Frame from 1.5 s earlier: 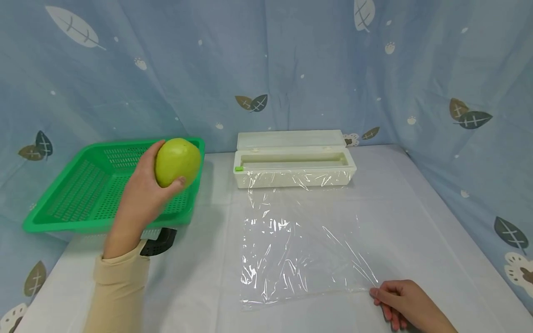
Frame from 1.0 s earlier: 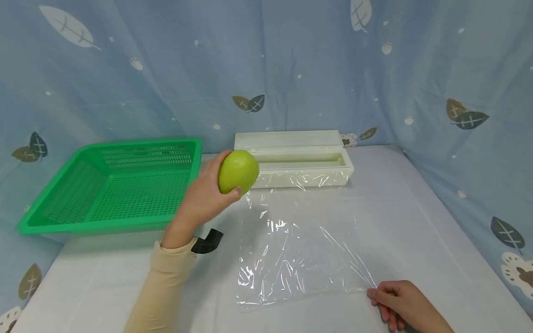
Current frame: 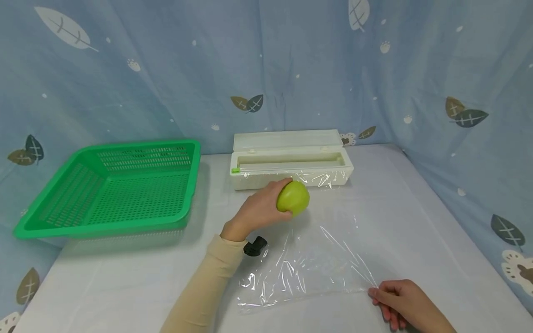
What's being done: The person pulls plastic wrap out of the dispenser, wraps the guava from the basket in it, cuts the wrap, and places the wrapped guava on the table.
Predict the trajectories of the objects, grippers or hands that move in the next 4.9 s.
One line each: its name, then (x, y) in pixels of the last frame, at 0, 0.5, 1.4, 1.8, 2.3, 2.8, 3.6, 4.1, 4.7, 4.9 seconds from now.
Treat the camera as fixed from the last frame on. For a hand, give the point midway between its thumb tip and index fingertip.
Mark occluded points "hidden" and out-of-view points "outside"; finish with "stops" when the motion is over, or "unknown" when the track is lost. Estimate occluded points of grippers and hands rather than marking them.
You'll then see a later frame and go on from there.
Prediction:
green guava: (293, 199) (301, 210) (305, 216) (304, 217) (305, 218) (302, 217) (301, 217) (298, 216) (294, 217) (294, 217)
clear plastic wrap sheet: (299, 243) (299, 244) (301, 246) (300, 246) (296, 246) (287, 242) (287, 228) stops
left hand: (291, 197) (299, 208) (303, 212) (301, 216) (302, 218) (303, 220) (300, 214) (297, 206) (294, 210) (290, 209)
right hand: (376, 304) (375, 304) (376, 305) (373, 306) (350, 285) (308, 238) (295, 205) (290, 202) (286, 203) (286, 203)

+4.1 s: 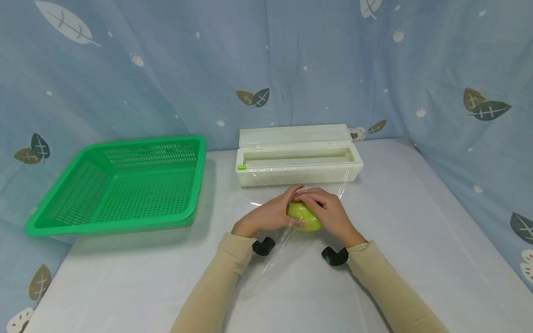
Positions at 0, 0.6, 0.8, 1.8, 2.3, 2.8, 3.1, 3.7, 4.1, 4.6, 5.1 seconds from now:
clear plastic wrap sheet: (292, 227) (291, 227) (291, 227) (286, 227) (286, 225) (291, 215) (299, 212) (300, 206) stops
left hand: (305, 205) (301, 208) (297, 208) (272, 270) (263, 265) (274, 230) (290, 209) (301, 184) (304, 180) (304, 182) (302, 178)
right hand: (298, 200) (293, 202) (293, 201) (295, 198) (295, 199) (296, 198) (297, 199) (298, 195) (303, 188) (303, 193) (302, 198)

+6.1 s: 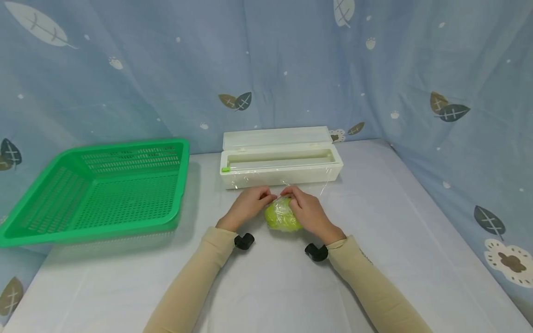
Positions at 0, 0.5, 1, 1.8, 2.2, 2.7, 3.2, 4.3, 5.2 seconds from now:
left hand: (270, 201) (271, 201) (276, 209) (282, 215) stops
right hand: (286, 197) (286, 198) (287, 197) (289, 187) (275, 207) (275, 210) (278, 203) (297, 197) (283, 206)

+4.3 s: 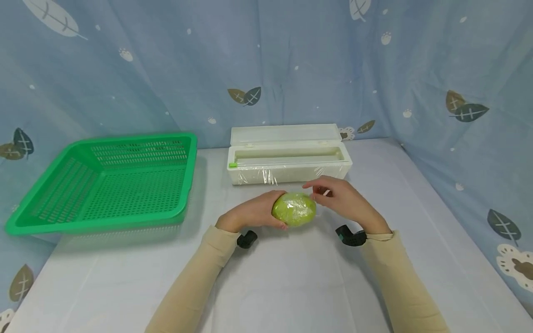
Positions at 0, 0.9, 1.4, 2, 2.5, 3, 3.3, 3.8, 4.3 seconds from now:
green guava: (294, 209) (294, 210) (293, 209) (291, 205) (286, 204) stops
clear plastic wrap sheet: (292, 198) (293, 200) (292, 198) (289, 197) (285, 195) (285, 192) stops
left hand: (288, 215) (288, 213) (286, 212) (288, 213) (284, 213) (277, 201) (253, 170) (234, 159) (235, 159)
right hand: (305, 195) (291, 204) (291, 201) (287, 208) (284, 206) (280, 211) (280, 208) stops

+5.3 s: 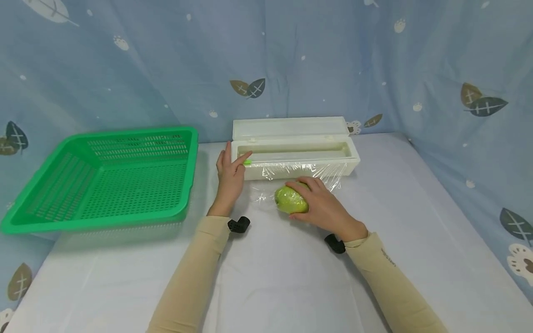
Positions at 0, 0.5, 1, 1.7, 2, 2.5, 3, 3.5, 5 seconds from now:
small green slide cutter: (247, 162) (246, 160) (246, 160) (250, 161) (253, 161) (258, 161) (260, 161) (259, 160) (268, 160)
left hand: (242, 157) (244, 158) (244, 161) (245, 161) (247, 161) (248, 160) (259, 161) (257, 161) (259, 166)

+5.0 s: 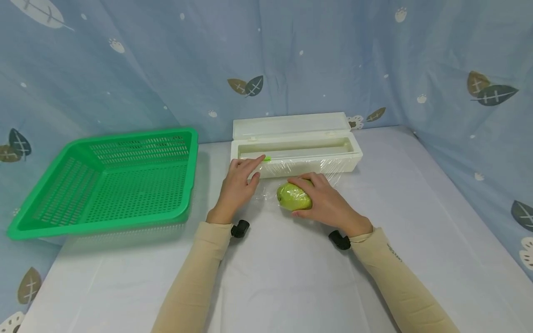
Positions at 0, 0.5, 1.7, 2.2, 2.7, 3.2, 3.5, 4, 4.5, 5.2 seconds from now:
small green slide cutter: (267, 159) (271, 159) (276, 158) (276, 158) (277, 158) (279, 158) (280, 157) (280, 157) (283, 157) (286, 158)
left hand: (259, 165) (260, 167) (269, 162) (270, 164) (270, 165) (274, 169) (274, 170) stops

